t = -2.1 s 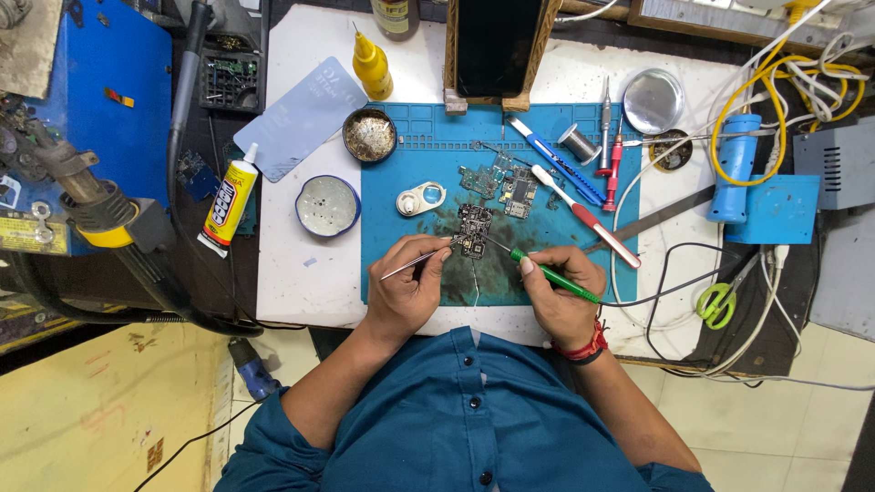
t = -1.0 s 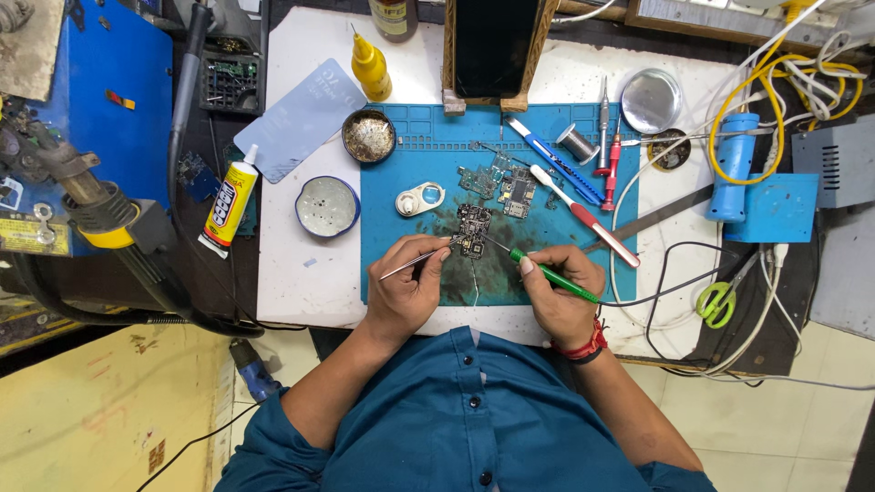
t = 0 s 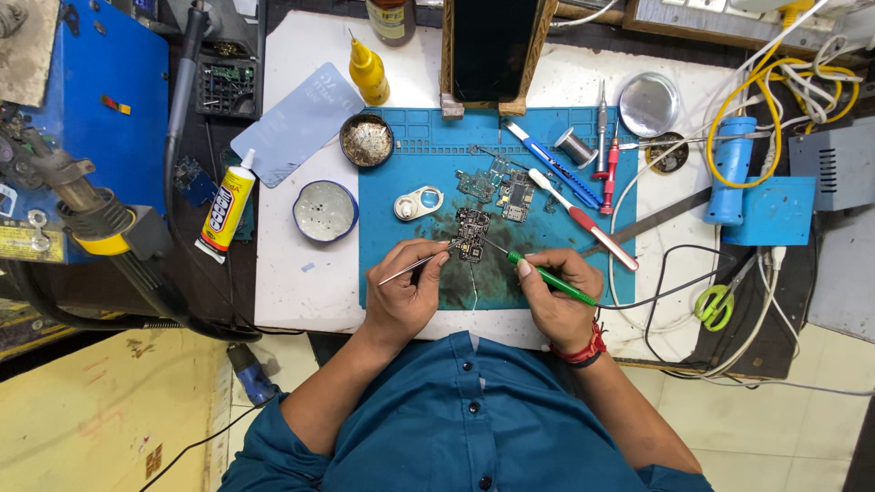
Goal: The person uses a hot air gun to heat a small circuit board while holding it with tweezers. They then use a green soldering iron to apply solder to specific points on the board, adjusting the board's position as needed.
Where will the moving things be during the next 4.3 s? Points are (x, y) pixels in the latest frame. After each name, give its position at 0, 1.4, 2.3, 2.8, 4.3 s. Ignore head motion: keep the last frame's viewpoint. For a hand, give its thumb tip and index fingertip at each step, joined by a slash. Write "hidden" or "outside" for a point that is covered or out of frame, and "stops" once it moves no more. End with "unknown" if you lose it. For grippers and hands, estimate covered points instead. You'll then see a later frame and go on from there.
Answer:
right hand: (525, 264)/(530, 262) (523, 263)/(527, 260) (534, 260)/(535, 244) (518, 264)/(526, 260) (508, 266)/(515, 259)

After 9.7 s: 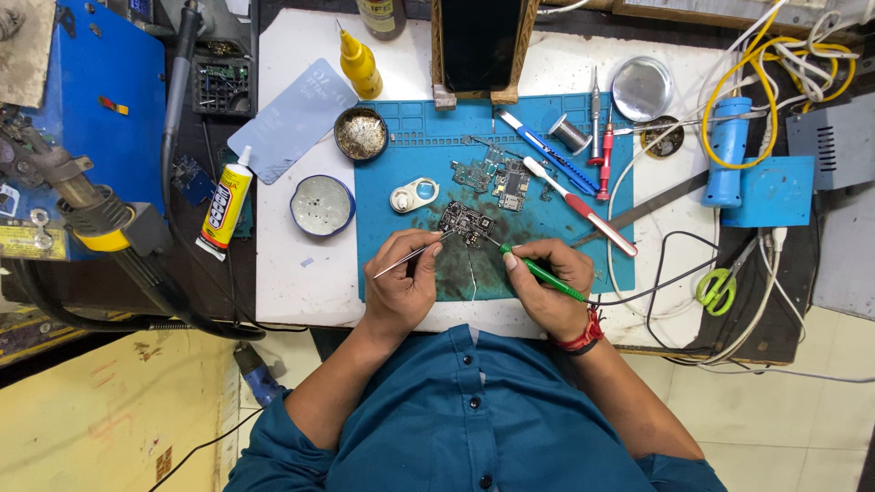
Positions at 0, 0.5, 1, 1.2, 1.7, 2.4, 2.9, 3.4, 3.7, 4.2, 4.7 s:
green soldering iron: (539, 271) (537, 272) (536, 271) (536, 271) (534, 270) (535, 271) (536, 272) (537, 271) (534, 270) (534, 270) (511, 251)
right hand: (510, 258)/(518, 254) (507, 259)/(514, 254) (507, 260)/(513, 253) (507, 259)/(513, 252) (506, 259)/(512, 252) (505, 260)/(511, 252) (508, 259)/(514, 252) (509, 258)/(515, 252) (504, 258)/(510, 251) (506, 258)/(513, 251) (484, 256)/(496, 219)

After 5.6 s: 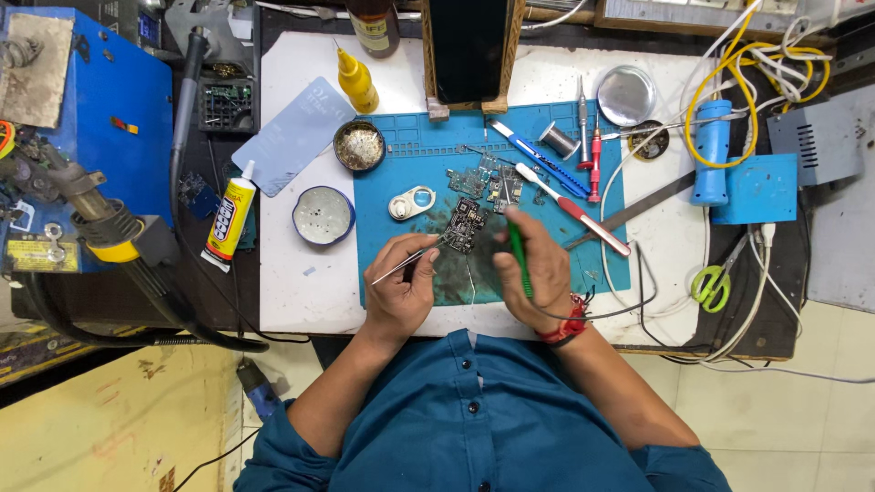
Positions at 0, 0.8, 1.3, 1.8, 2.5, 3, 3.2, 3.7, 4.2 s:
green soldering iron: (518, 250) (533, 274) stops
right hand: (494, 250)/(507, 209) (505, 262)/(513, 257) stops

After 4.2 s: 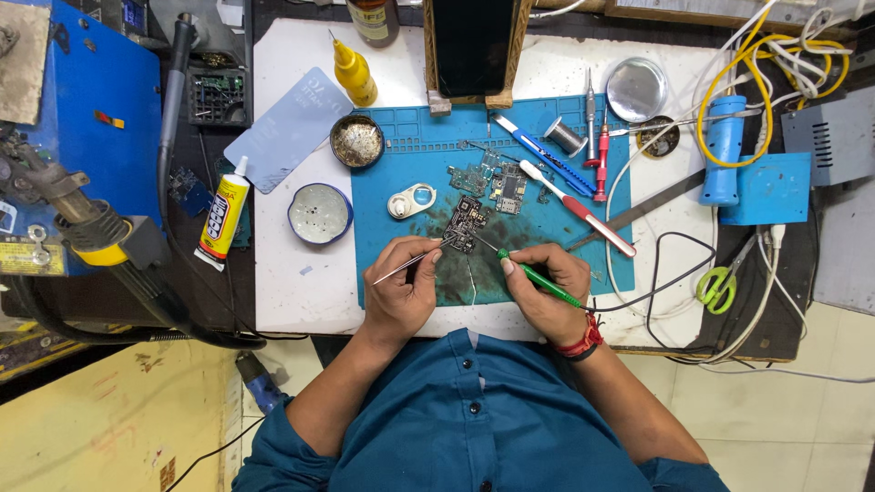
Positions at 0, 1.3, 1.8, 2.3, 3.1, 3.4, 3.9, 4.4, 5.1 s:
metal tweezers: (407, 262) (408, 261) (408, 261) (409, 261) (407, 262) (408, 263) (407, 262) (397, 262) (386, 297)
green soldering iron: (536, 276) (537, 278) (538, 278) (536, 274) (538, 277) (537, 277) (536, 277) (531, 275) (487, 251)
left hand: (438, 249)/(436, 242) (439, 250)/(437, 241) (438, 250)/(438, 241) (437, 249)/(436, 240) (439, 250)/(437, 241) (438, 251)/(436, 241) (438, 250)/(436, 241) (428, 250)/(427, 244) (410, 275)/(403, 259)
right hand: (508, 263)/(515, 258) (508, 263)/(515, 258) (509, 263)/(517, 259) (509, 262)/(517, 256) (509, 262)/(516, 256) (508, 262)/(516, 256) (511, 263)/(518, 258) (496, 268)/(507, 242) (468, 258)/(475, 209)

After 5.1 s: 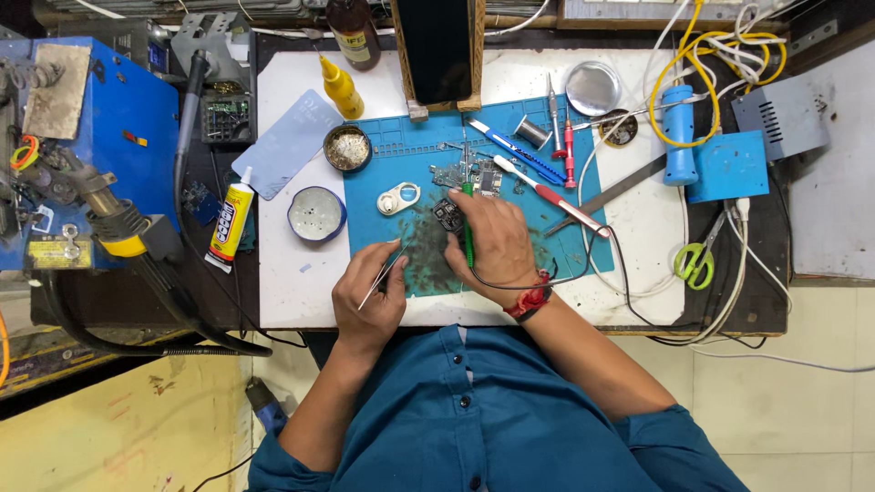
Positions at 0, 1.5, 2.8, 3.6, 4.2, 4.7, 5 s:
metal tweezers: (379, 277) (406, 242) stops
green soldering iron: (468, 230) (527, 253) stops
left hand: (400, 257)/(393, 242) (435, 228)/(434, 221) stops
right hand: (451, 239)/(453, 191) (500, 243)/(508, 242) stops

